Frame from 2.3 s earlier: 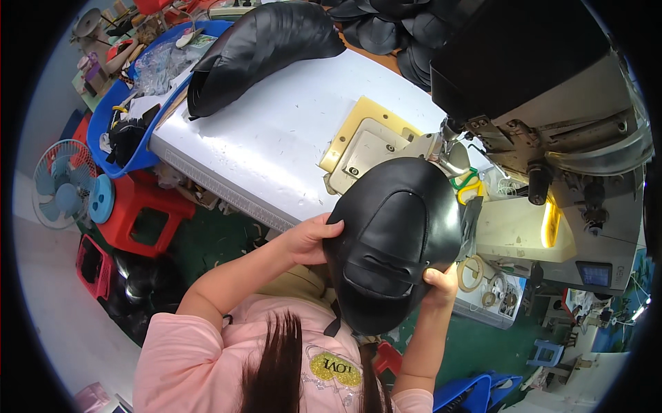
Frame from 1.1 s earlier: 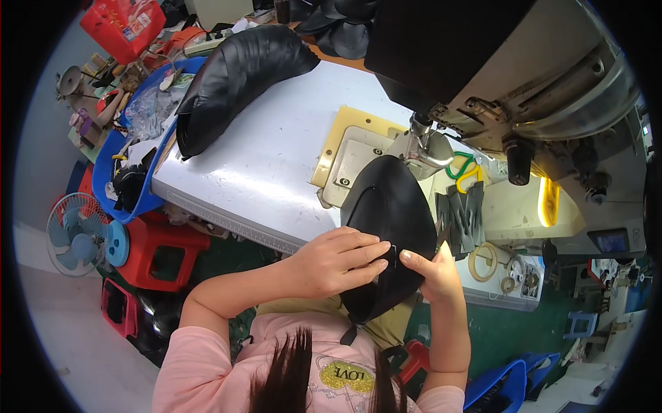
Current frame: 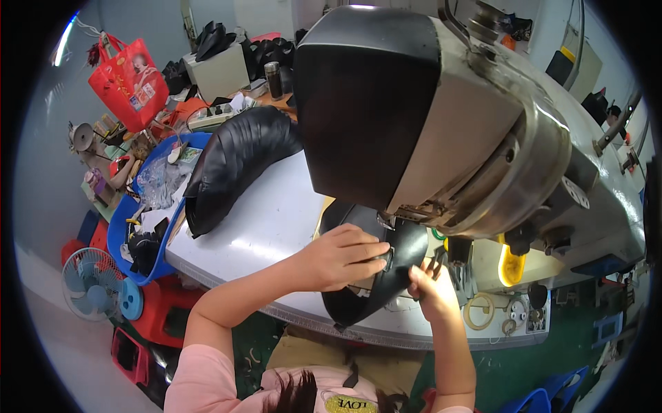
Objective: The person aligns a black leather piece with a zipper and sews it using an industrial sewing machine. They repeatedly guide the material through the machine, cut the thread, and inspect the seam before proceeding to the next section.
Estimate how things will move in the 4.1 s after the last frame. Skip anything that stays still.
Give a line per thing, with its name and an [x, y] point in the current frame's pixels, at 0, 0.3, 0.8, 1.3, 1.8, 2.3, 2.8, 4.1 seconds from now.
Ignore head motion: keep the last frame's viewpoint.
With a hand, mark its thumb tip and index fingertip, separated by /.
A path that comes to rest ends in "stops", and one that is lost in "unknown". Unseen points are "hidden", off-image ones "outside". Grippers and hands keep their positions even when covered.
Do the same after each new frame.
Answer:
black leather shoe upper: [385, 258] [394, 260] [392, 261] [393, 263] [395, 261] [394, 258] [396, 257] [340, 267]
left hand: [363, 268]/[380, 264] [369, 244]/[383, 239] [371, 238]/[382, 232] [371, 238]/[379, 235] [372, 229]/[379, 229] [368, 224]/[374, 223] [372, 220]/[377, 220] [312, 255]/[318, 251]
right hand: [411, 273]/[418, 279] [411, 264]/[417, 262] [413, 256]/[419, 256] [411, 256]/[414, 252] [412, 266]/[422, 266] [485, 285]/[487, 277] [635, 263]/[633, 262] [429, 267]/[428, 266]

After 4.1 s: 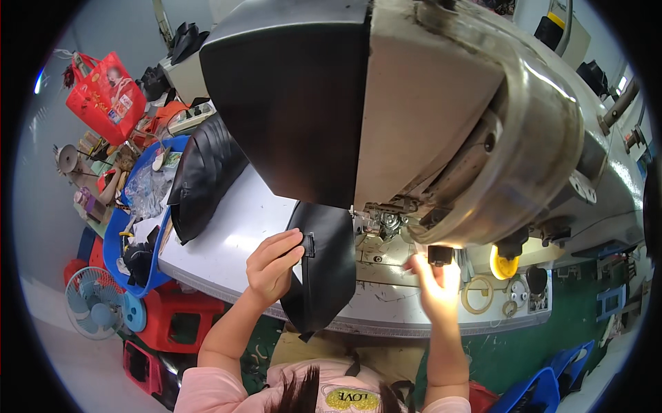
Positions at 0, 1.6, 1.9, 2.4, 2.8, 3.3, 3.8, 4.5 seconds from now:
black leather shoe upper: [324, 263] hidden [314, 267] [327, 267] [339, 264] [378, 256] stops
small thread snips: hidden [375, 250] [384, 249] [397, 246] [412, 245] [427, 257] [429, 252] [431, 258]
right hand: [419, 255]/[418, 253] [392, 243]/[385, 228] [449, 242]/[447, 236] [392, 226]/[396, 219] [394, 236]/[397, 239] [400, 253]/[408, 250] [404, 249]/[415, 251] [404, 253]/[418, 253]

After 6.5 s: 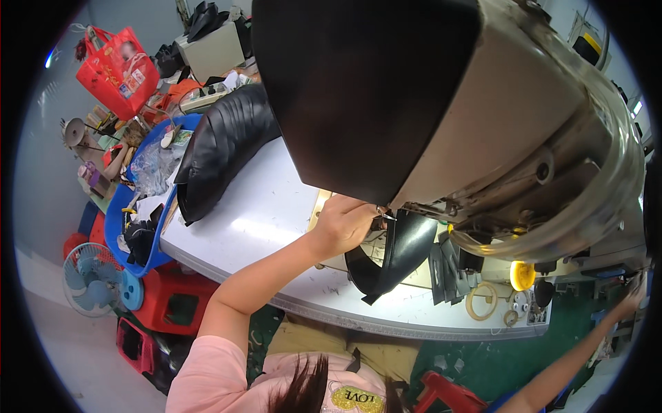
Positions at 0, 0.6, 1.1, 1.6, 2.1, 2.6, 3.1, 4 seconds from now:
black leather shoe upper: [401, 248] [398, 250] [402, 251] [399, 249] [299, 285] [309, 302] [350, 284] [290, 240]
small thread snips: hidden [535, 315] [507, 310] [470, 303] [426, 291] [352, 275] [409, 291] [425, 249]
left hand: [371, 207]/[377, 210] [377, 220]/[381, 217] [379, 225]/[385, 220] [372, 216]/[381, 215] [311, 260]/[314, 253] [319, 283]/[323, 265] [318, 314]/[318, 264] [265, 254]/[272, 237]
right hand: [635, 278]/[638, 275] [543, 296]/[541, 288] [640, 266]/[640, 260] unknown

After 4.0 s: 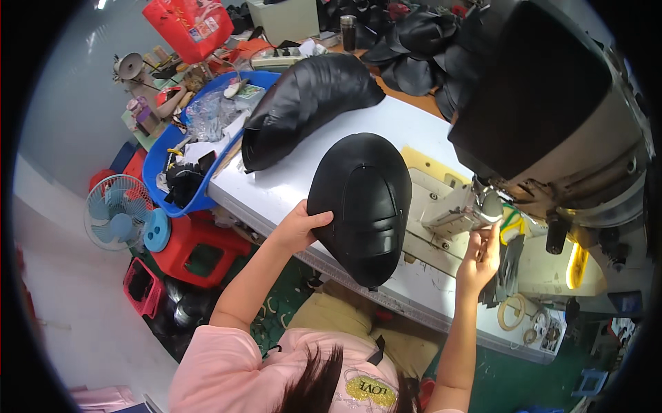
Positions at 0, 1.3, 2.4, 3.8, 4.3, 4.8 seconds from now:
black leather shoe upper: [360, 209] [356, 190] [391, 247] [380, 235] [371, 217] [379, 215]
small thread snips: [482, 246] [405, 271] [442, 267] [436, 268] [446, 283] [463, 303]
left hand: [332, 217]/[341, 202] [368, 238]/[377, 214] [348, 247]/[377, 250] [341, 235]/[364, 227] [328, 215]/[356, 215] [339, 210]/[364, 209]
right hand: [480, 238]/[497, 219] [414, 246]/[410, 238] [431, 267]/[422, 249] [428, 259]/[424, 253] [433, 279]/[429, 272] [449, 295]/[449, 292]

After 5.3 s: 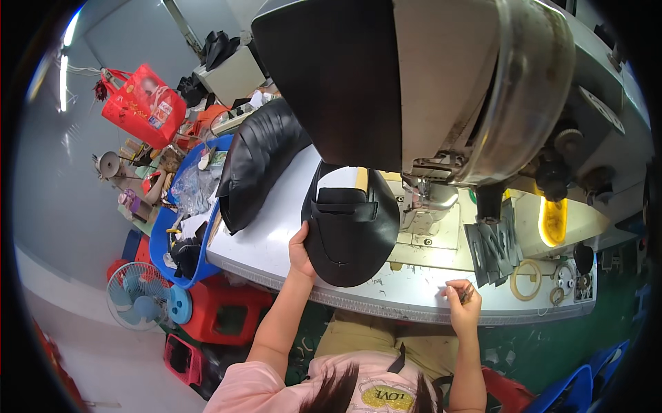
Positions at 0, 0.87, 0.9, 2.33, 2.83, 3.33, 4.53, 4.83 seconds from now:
black leather shoe upper: hidden hidden hidden [226, 191] [328, 230] [385, 260] stops
black leather strip: hidden hidden hidden [494, 251] [498, 276] [398, 298] [391, 294] [391, 294]
small thread snips: [464, 295] [463, 297] [464, 297] [515, 278] [535, 291] [437, 290] stops
left hand: [303, 222]/[323, 214] [321, 107]/[329, 100] [330, 107]/[336, 101] [206, 196]/[211, 192] [306, 260]/[293, 240] [382, 278]/[391, 281] [410, 299]/[405, 298] [409, 300]/[408, 291]
right hand: [449, 288]/[448, 286] [448, 290]/[446, 289] [448, 290]/[446, 288] [506, 272]/[515, 269] [522, 274]/[520, 269] [412, 289]/[415, 287] [414, 277]/[423, 281] [414, 279]/[423, 282]

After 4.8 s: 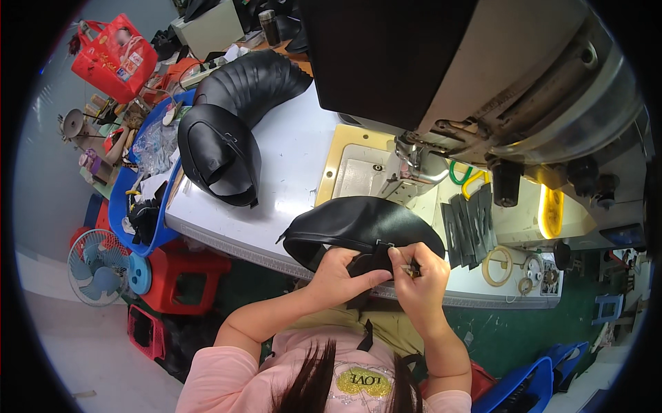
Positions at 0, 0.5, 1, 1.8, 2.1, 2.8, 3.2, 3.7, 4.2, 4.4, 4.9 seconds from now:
black leather shoe upper: [364, 233] [366, 237] [378, 217] [386, 222] [384, 222] [383, 221] [390, 209] [396, 207] [381, 221] [321, 251] [320, 257]
black leather strip: [367, 268] [343, 281] [328, 239] [358, 183] [360, 179] [360, 175] [360, 162] [361, 160] [334, 213] [273, 253] [277, 263]
small thread snips: [413, 268] [465, 252] [439, 224] [449, 221] [452, 217] [456, 214] hidden hidden hidden hidden [404, 289]
left hand: [387, 277]/[386, 266] [372, 256]/[376, 252] [374, 214]/[367, 210] [408, 163]/[408, 149] [408, 157]/[408, 143] [410, 152]/[408, 140] [413, 148]/[409, 139] [416, 149]/[410, 141] [357, 213]/[358, 199] [310, 253]/[312, 246] [303, 260]/[309, 252]
right hand: [392, 254]/[402, 258] [424, 249]/[435, 234] [405, 221]/[401, 215] [426, 206]/[438, 201] [428, 202]/[438, 202] [425, 202]/[433, 193] [433, 211]/[432, 207] unknown

